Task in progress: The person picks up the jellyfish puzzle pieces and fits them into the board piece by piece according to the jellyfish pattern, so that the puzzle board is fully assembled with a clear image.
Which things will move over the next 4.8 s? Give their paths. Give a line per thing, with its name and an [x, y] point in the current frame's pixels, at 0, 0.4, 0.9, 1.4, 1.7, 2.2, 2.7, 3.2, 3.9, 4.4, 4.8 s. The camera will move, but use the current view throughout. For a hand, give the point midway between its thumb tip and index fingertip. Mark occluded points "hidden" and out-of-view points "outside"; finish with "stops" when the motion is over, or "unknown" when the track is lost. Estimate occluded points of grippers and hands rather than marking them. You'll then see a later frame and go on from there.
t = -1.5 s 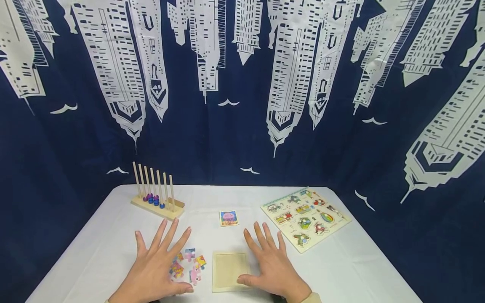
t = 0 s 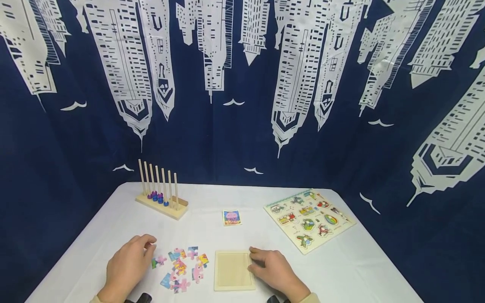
light blue corner puzzle piece with pink tab: [167, 280] [167, 280] [169, 279] [170, 277] [167, 277] [170, 273] [169, 270] [171, 272] [207, 263] [237, 262] [245, 259]
left hand: [161, 247] [155, 255] [178, 273] [175, 276] [175, 281] [174, 277] [173, 276] [173, 277] [209, 266] [239, 262] [247, 260]

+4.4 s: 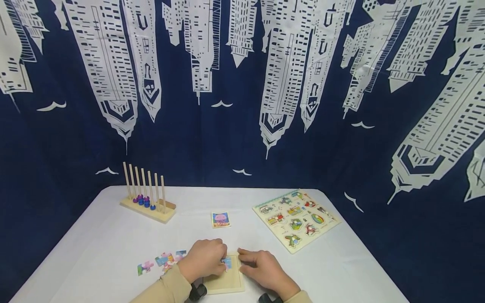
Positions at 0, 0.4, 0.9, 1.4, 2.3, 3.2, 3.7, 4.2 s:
pink jellyfish face puzzle piece: [186, 276] [186, 276] [186, 276] [186, 276] [189, 273] [192, 277] [194, 274] [214, 256]
left hand: [228, 264] [236, 262] [235, 262] [185, 243] [191, 280] [195, 279] [200, 275] [218, 260]

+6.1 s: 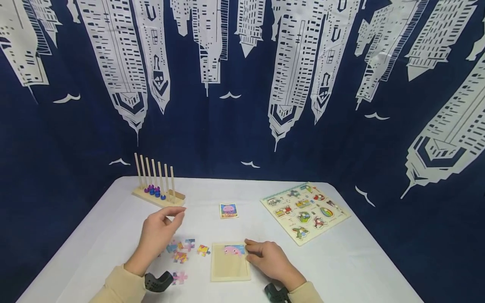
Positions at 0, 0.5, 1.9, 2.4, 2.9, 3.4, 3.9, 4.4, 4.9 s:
light blue corner puzzle piece with pink patch: [172, 247] [172, 247] [172, 247] [172, 247] [170, 244] [170, 245] [168, 243] [168, 241] [178, 239]
left hand: [190, 214] [160, 230] [161, 248] [174, 244] [175, 244] [173, 245] [175, 245] [173, 243] [183, 242]

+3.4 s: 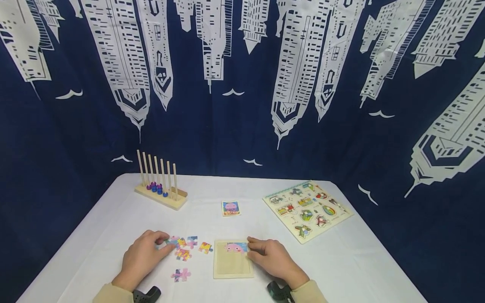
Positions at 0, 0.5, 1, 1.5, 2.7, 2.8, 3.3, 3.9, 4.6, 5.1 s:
light blue corner puzzle piece with pink patch: [173, 242] [171, 241] [171, 239] [181, 237] [223, 248] stops
left hand: [176, 243] [178, 242] [176, 241] [186, 240] [226, 251] [226, 249] [228, 251] stops

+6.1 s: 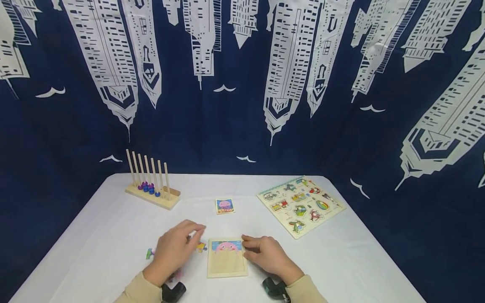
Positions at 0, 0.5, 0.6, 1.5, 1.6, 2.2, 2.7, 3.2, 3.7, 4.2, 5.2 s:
left hand: [209, 231] [153, 216] [150, 220] [156, 250] [158, 249] [178, 248] [184, 253] [187, 250] [192, 240] stops

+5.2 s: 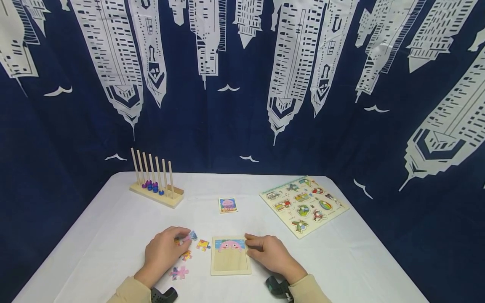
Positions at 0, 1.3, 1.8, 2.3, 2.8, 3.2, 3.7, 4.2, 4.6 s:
dark blue and pink edge puzzle piece: [191, 237] [237, 254] stops
left hand: [195, 237] [242, 256] [246, 258] [246, 257] [247, 257] [246, 257] [247, 258] [246, 259] [233, 241]

